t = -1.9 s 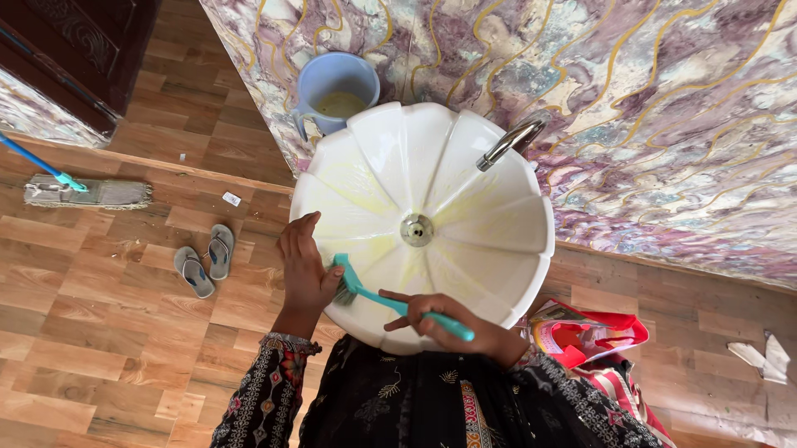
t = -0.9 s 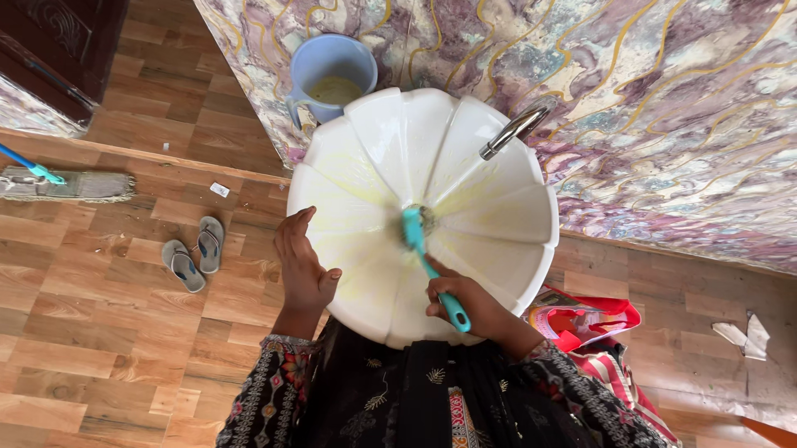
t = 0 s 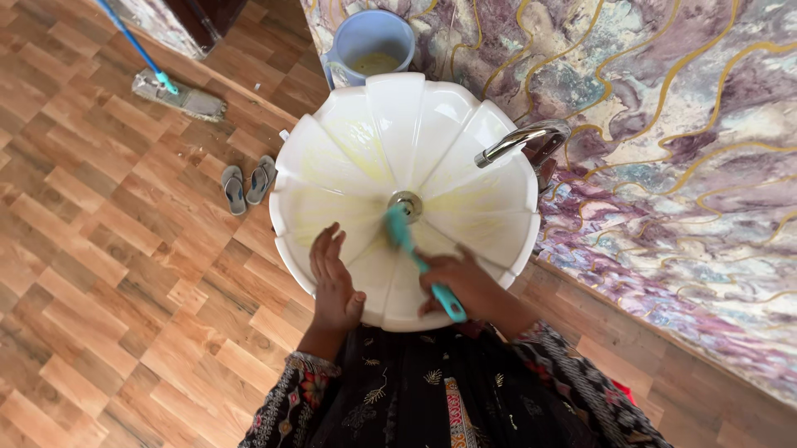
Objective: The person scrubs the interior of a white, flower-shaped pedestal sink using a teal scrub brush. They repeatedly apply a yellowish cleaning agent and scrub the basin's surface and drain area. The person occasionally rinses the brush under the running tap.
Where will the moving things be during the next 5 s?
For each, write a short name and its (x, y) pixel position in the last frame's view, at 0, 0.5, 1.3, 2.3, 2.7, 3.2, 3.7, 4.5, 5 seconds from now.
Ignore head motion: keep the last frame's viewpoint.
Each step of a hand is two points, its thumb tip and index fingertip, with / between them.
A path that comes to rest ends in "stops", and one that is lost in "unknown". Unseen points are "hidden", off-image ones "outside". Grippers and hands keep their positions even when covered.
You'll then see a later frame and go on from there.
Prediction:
teal scrub brush: (421, 264) (426, 275) (432, 272) (440, 246) (435, 265) (445, 254) (452, 238) (462, 233) (458, 245)
left hand: (362, 291)/(342, 233) (377, 282)/(347, 231) (358, 256)/(353, 246) (352, 256)/(340, 244) (352, 257)/(343, 246) (356, 258)/(350, 244) (350, 259)/(346, 245) (344, 253)/(336, 240) (349, 252)/(333, 240)
right hand: (421, 324)/(429, 301) (431, 281)/(432, 274) (443, 264)/(450, 263) (444, 258)/(454, 253) (448, 259)/(454, 255) (455, 252)/(459, 250) (458, 250)/(461, 248) (470, 235)/(474, 231) (466, 235)/(471, 234)

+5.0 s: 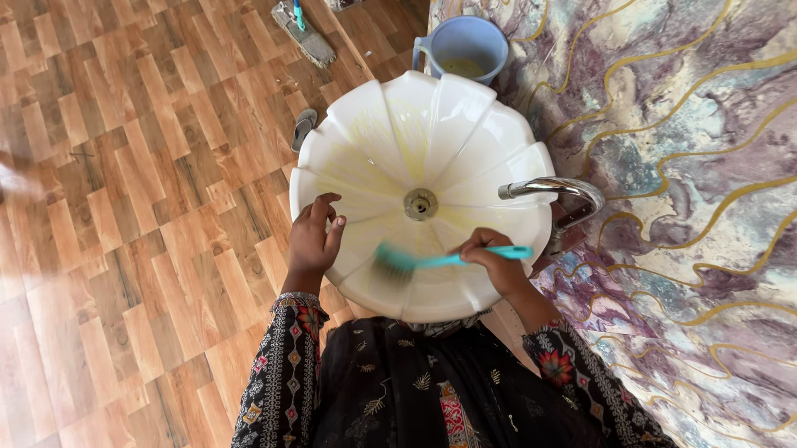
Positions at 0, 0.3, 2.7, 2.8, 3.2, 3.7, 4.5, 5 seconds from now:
teal scrub brush: (451, 259) (455, 239) (383, 271) (395, 267) (430, 266) (452, 241) (460, 57) (472, 56)
right hand: (463, 253)/(468, 254) (457, 250)/(462, 249) (369, 263)/(391, 263) (376, 263)/(392, 267) (397, 255)/(413, 260) (431, 248)/(447, 243) (450, 72)/(462, 60) (465, 63)/(471, 57)

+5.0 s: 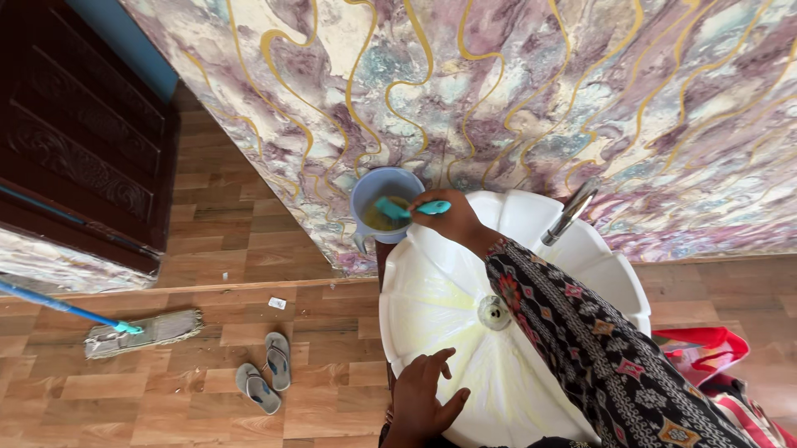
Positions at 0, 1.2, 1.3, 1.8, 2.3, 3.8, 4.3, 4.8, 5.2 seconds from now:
teal scrub brush: (412, 210) (554, 340) (556, 319) (540, 282) (565, 303) (527, 254) (499, 265) (494, 301) (515, 283)
left hand: (466, 389)/(452, 350) (465, 372)/(451, 351) (465, 372)/(450, 352) (466, 377)/(452, 357) stops
right hand: (415, 219)/(412, 211) (572, 364)/(567, 355) (568, 340)/(563, 329) (547, 305)/(546, 300) (575, 322)/(572, 313) (525, 286)/(526, 281) (503, 289)/(505, 284) (510, 320)/(508, 316) (515, 307)/(515, 297)

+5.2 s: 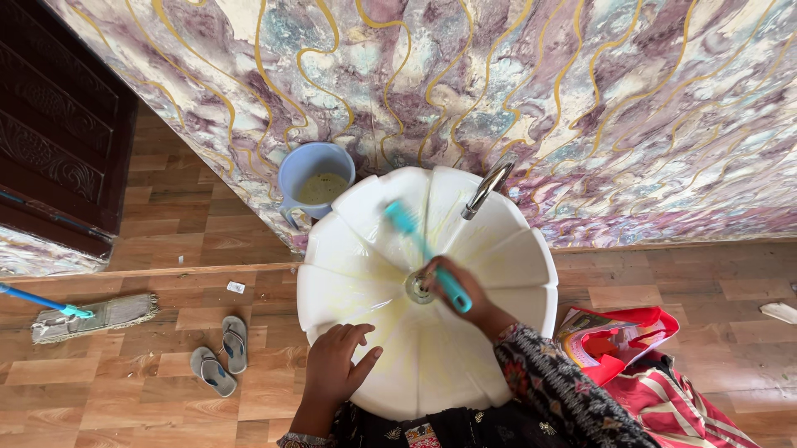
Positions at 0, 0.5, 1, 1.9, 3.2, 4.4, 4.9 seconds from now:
teal scrub brush: (428, 256) (426, 290) (458, 255) (388, 283) (433, 294) (436, 330) (387, 350)
left hand: (379, 348)/(371, 331) (377, 348)/(369, 332) (376, 346)/(370, 331) (378, 346)/(373, 329) (371, 356)/(367, 338) (311, 340)/(307, 296) (318, 342)/(320, 299)
right hand: (427, 280)/(429, 270) (433, 297)/(431, 292) (459, 273)/(456, 267) (395, 301)/(396, 299) (424, 319)/(430, 301) (431, 361)/(426, 329) (391, 372)/(396, 362)

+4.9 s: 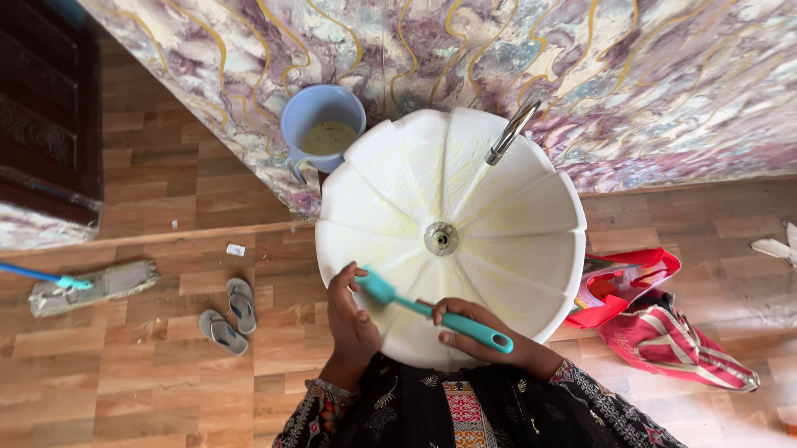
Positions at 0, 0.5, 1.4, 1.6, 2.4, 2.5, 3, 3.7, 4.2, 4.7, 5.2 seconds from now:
teal scrub brush: (431, 311) (385, 263) (479, 258) (476, 199) (450, 181) (434, 213) (490, 221) (518, 218) (522, 217) (482, 256) (501, 261)
left hand: (359, 307)/(352, 264) (365, 310)/(355, 268) (381, 298)/(352, 266) (377, 293)/(351, 262) (394, 280)/(374, 243) (393, 280)/(375, 243) (388, 275)/(369, 241) (399, 271)/(374, 240) (405, 284)/(380, 246) (402, 288)/(399, 262) (398, 285)/(395, 269)
right hand: (437, 332)/(441, 322) (388, 282)/(389, 280) (484, 276)/(475, 255) (472, 225)/(475, 210) (439, 209)/(450, 201) (433, 239)/(431, 212) (477, 242)/(481, 222) (508, 231)/(515, 230) (501, 232)/(513, 230) (477, 270)/(475, 254) (490, 272)/(494, 267)

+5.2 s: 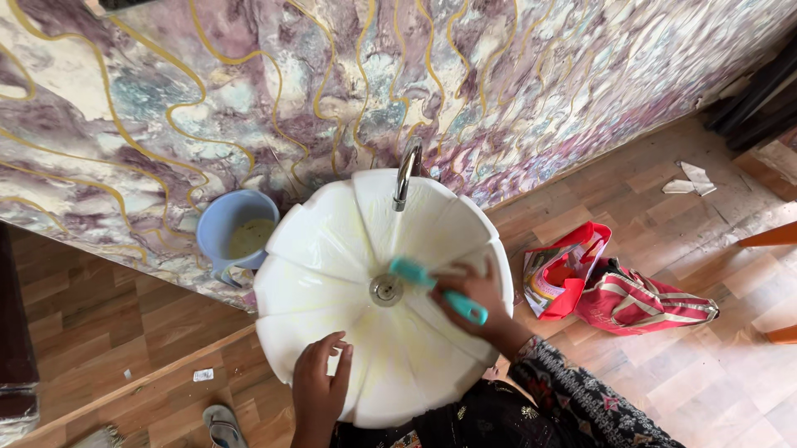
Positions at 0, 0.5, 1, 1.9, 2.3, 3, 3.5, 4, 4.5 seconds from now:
teal scrub brush: (438, 289) (431, 306) (463, 300) (463, 277) (505, 282) (464, 332) (442, 344) (437, 325) (445, 346)
left hand: (350, 349)/(343, 335) (352, 344)/(335, 335) (359, 344)/(341, 332) (348, 351)/(341, 342) (347, 344)/(338, 337) (351, 339)/(340, 334) (348, 343)/(343, 335) (324, 337)/(309, 320) (332, 337)/(311, 323)
right hand: (432, 302)/(435, 296) (429, 321)/(429, 313) (462, 309)/(452, 300) (454, 280)/(457, 274) (492, 284)/(497, 280) (458, 346)/(460, 339) (427, 357)/(440, 352) (428, 342)/(436, 340) (445, 348)/(440, 353)

